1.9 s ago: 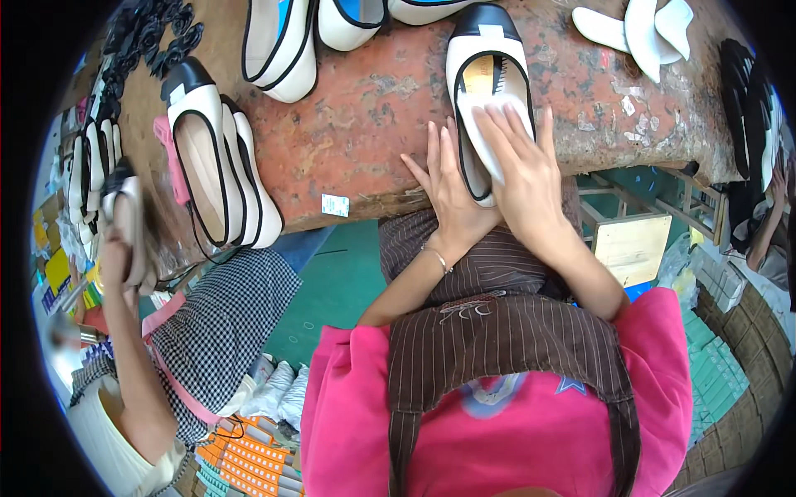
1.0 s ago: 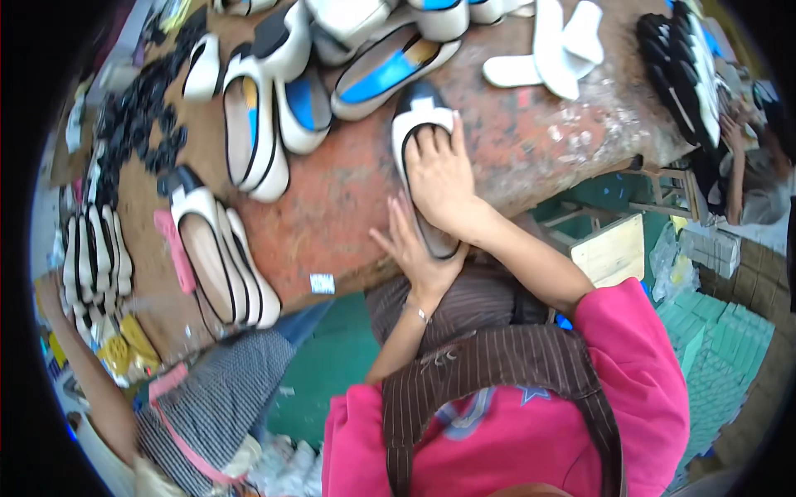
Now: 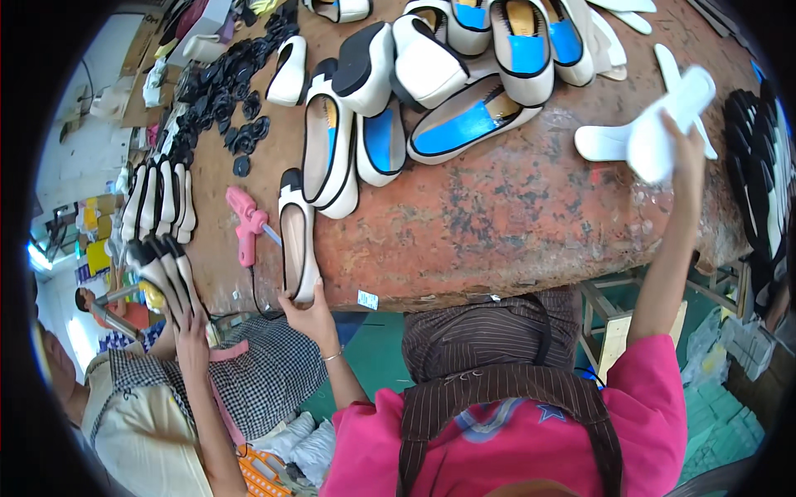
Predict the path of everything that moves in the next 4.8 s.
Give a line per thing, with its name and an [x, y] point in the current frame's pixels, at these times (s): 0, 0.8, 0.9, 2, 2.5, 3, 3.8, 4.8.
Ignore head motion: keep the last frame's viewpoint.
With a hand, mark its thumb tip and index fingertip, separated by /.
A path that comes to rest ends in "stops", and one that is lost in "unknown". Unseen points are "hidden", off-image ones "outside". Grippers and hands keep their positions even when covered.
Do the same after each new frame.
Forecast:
cream flat shoe with black toe: [296, 239] [221, 267] [221, 267] hidden hidden hidden hidden hidden
beige and white insole: [294, 248] [219, 276] [219, 276] hidden hidden hidden hidden hidden
cream flat shoe with black toe: [425, 25] [425, 25] [425, 25] [425, 25] [424, 39] [434, 261] [457, 249] [492, 223]
beige and white insole: [669, 124] [649, 204] [645, 205] [629, 203] [628, 216] [509, 234] [461, 253] [480, 247]
cream flat shoe with black toe: [428, 60] [428, 60] [428, 60] [330, 81] [351, 70] stops
left hand: [316, 284]/[293, 288] [378, 177]/[365, 169] [373, 176]/[360, 167] [275, 115]/[269, 106] [444, 77]/[430, 72] [396, 285]/[387, 278] [414, 282]/[401, 246] [514, 292]/[454, 249]
right hand: [662, 111]/[664, 109] [687, 175]/[652, 145] [685, 177]/[647, 143] [660, 176]/[621, 151] [659, 184]/[626, 157] [509, 252]/[485, 242] [423, 288]/[399, 271] [497, 226]/[493, 195]

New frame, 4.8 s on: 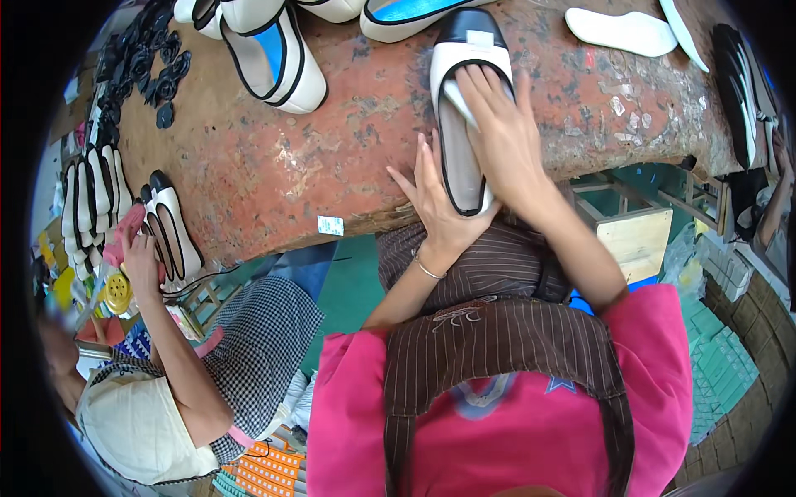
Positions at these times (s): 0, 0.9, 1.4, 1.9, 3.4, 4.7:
cream flat shoe with black toe: [470, 106] [461, 106] [249, 201] [232, 197] stops
beige and white insole: [463, 130] [457, 131] [251, 223] [230, 215] stops
cream flat shoe with black toe: outside outside outside outside [459, 102] [425, 164]
beige and white insole: [683, 31] [683, 31] [663, 2] [665, 21] [681, 81] [436, 169]
left hand: [500, 191]/[425, 143] [491, 182]/[430, 134] [296, 258]/[259, 269] outside [373, 182]/[331, 182] [371, 208]/[351, 195]
right hand: [475, 110]/[467, 73] [452, 95]/[461, 79] [675, 16]/[681, 23] [668, 19]/[669, 19] [701, 77]/[681, 38] [421, 202]/[400, 195]

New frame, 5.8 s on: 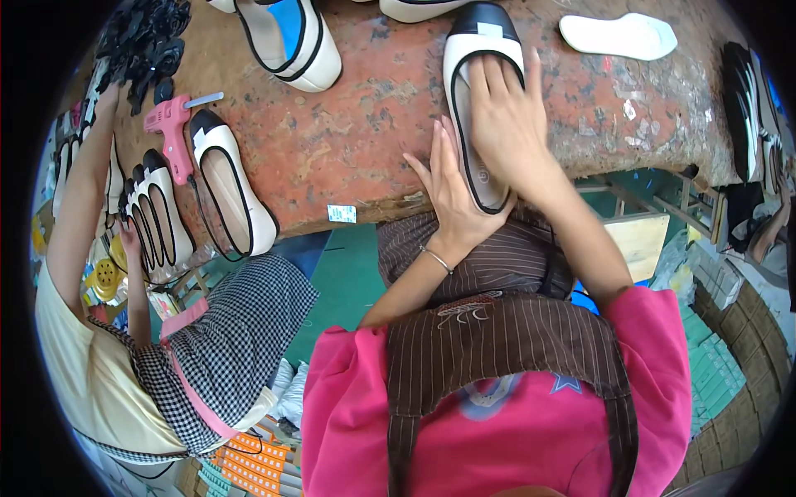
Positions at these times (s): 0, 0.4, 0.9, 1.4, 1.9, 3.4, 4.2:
cream flat shoe with black toe: [484, 106] [475, 104] [473, 97] [191, 179] [222, 172] stops
beige and white insole: [484, 137] [474, 135] [461, 135] [189, 199] [217, 196] stops
cream flat shoe with black toe: outside outside outside outside outside [434, 135] [476, 117]
beige and white insole: hidden hidden hidden hidden [691, 16] [441, 138] [485, 142]
left hand: [516, 191]/[438, 132] [513, 191]/[432, 131] [501, 180]/[441, 125] [233, 246]/[220, 248] [231, 192]/[204, 187] [378, 203]/[310, 136] [503, 199]/[449, 148]
right hand: [470, 107]/[477, 65] [455, 115]/[467, 66] [460, 102]/[464, 79] unknown

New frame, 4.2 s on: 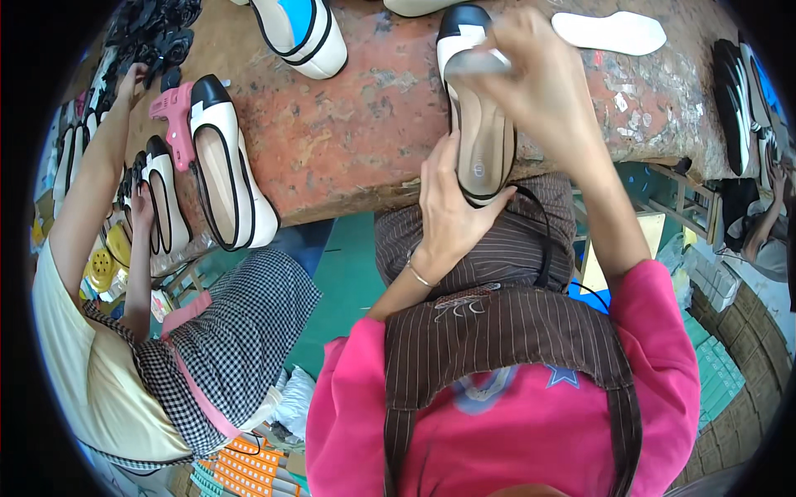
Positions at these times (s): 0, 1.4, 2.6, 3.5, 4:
cream flat shoe with black toe: [476, 106] [440, 109] [204, 136] stops
beige and white insole: [485, 118] [433, 117] [200, 160] stops
cream flat shoe with black toe: outside outside outside [413, 124] [416, 122]
beige and white insole: hidden hidden [749, 98] [443, 111] [431, 117]
left hand: [502, 187]/[450, 133] [440, 187]/[399, 155] [397, 81]/[366, 32] [409, 178]/[305, 128] [410, 181]/[303, 128]
right hand: [484, 73]/[488, 50] [491, 97]/[481, 95] [753, 112]/[747, 104] [411, 154]/[395, 139] [403, 154]/[385, 140]

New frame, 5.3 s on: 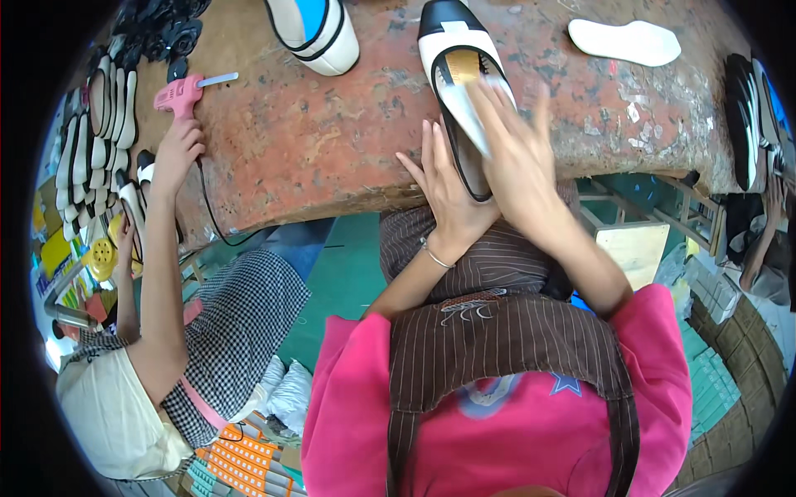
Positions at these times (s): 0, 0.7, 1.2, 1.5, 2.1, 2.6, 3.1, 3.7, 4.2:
cream flat shoe with black toe: [466, 93] [475, 90] [370, 138] [226, 156] [235, 160] stops
beige and white insole: [470, 124] [480, 121] [351, 160] [218, 165] [228, 175] stops
cream flat shoe with black toe: outside outside outside outside outside [408, 122] [406, 120] [411, 126] [438, 106]
beige and white insole: hidden hidden hidden outside hidden [618, 69] [424, 126] [436, 127] [444, 93]
left hand: [508, 178]/[436, 126] [517, 179]/[440, 119] [352, 217]/[322, 186] [254, 200]/[223, 201] outside [355, 190]/[343, 174] [393, 190]/[275, 160] [373, 179]/[338, 140] [456, 179]/[407, 142]
right hand: [490, 128]/[482, 91] [462, 85]/[468, 58] [581, 14]/outside outside unknown

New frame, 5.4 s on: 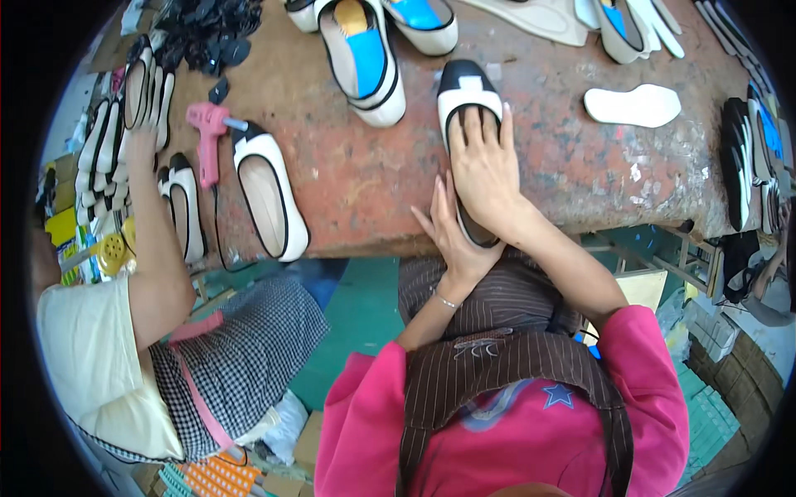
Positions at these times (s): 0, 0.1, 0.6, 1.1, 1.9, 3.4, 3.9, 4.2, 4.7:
cream flat shoe with black toe: [471, 147] [466, 147] [226, 181] [252, 190] stops
beige and white insole: [476, 176] [472, 179] [222, 203] [248, 207] stops
cream flat shoe with black toe: [356, 47] [356, 47] [356, 47] [356, 47] [428, 182] [476, 143] [477, 142] [479, 142] [409, 163]
beige and white insole: [529, 15] [529, 15] [512, 5] outside [497, 165] [489, 188] [479, 175] [480, 171] [406, 170]
left hand: [512, 225]/[438, 180] [507, 221]/[445, 177] [270, 241]/[252, 255] [352, 162]/[316, 138] [412, 226]/[396, 193] [507, 222]/[446, 178] [509, 217]/[441, 174] [513, 219]/[444, 173] [417, 239]/[364, 218]
right hand: [456, 146]/[459, 111] [456, 135]/[457, 120] [482, 17]/outside [544, 9]/outside [455, 205]/[442, 192] [502, 215]/[497, 197] [471, 125]/[475, 98] [464, 130]/[467, 94] [506, 112]/[485, 108]

